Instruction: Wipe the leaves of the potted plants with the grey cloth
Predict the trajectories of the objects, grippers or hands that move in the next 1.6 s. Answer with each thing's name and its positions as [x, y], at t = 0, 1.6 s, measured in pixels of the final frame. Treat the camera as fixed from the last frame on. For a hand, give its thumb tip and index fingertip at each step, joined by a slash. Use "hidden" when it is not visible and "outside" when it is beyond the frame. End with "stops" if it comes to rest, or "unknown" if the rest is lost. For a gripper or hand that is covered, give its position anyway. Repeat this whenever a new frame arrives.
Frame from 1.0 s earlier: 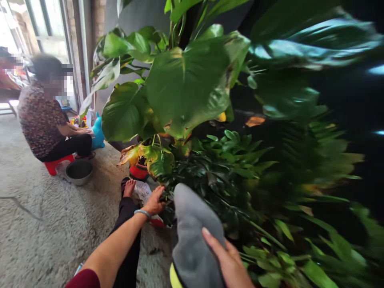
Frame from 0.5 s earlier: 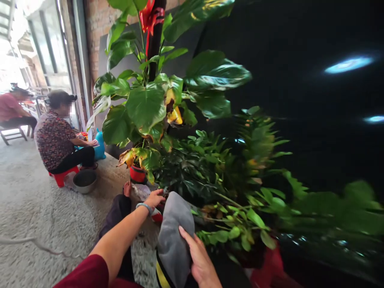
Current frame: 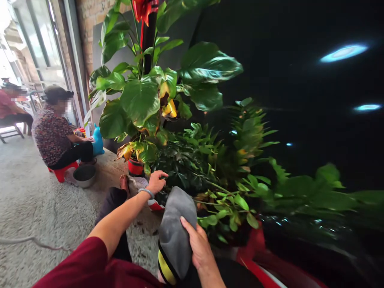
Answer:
grey cloth with yellow underside: [176, 234] [173, 209]
right hand: [180, 217]/[178, 216] [174, 195]/[173, 195]

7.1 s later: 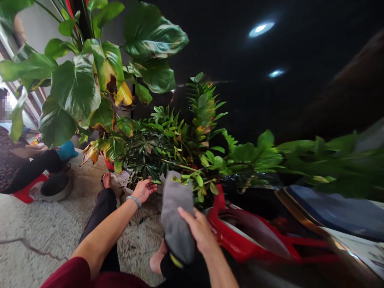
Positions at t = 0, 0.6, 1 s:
grey cloth with yellow underside: [178, 218] [176, 228] [179, 202]
left hand: [151, 180]/[152, 180] [145, 184]/[146, 183] [144, 186]/[144, 185]
right hand: [179, 206]/[177, 203] [179, 214]/[177, 213] [183, 195]/[181, 194]

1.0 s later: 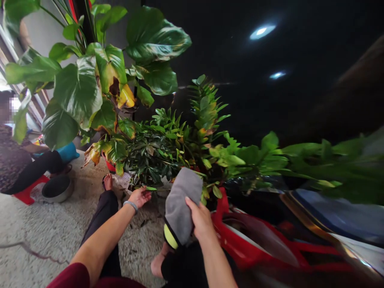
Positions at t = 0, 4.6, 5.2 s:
grey cloth with yellow underside: [182, 206] [141, 226] [120, 173]
left hand: [146, 188]/[146, 188] [119, 185]/[120, 179] [124, 184]/[121, 175]
right hand: [186, 199]/[184, 197] [139, 215]/[138, 213] [120, 172]/[122, 171]

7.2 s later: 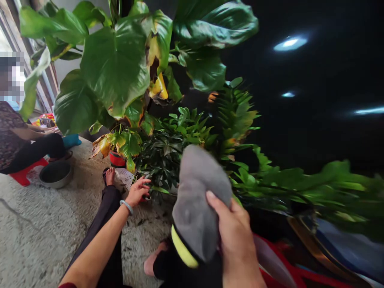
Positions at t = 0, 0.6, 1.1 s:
grey cloth with yellow underside: [199, 204] [193, 226] [180, 227]
left hand: [149, 190]/[151, 182] [150, 189]/[147, 179] [145, 190]/[143, 179]
right hand: [200, 191]/[197, 189] [199, 211]/[195, 207] [187, 207]/[182, 205]

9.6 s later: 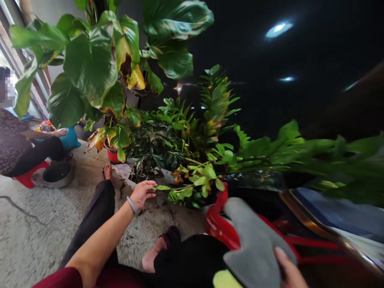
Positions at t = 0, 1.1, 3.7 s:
grey cloth with yellow underside: hidden [183, 212] [148, 198]
left hand: [154, 187]/[154, 184] [138, 177]/[137, 172] [140, 185]/[143, 176]

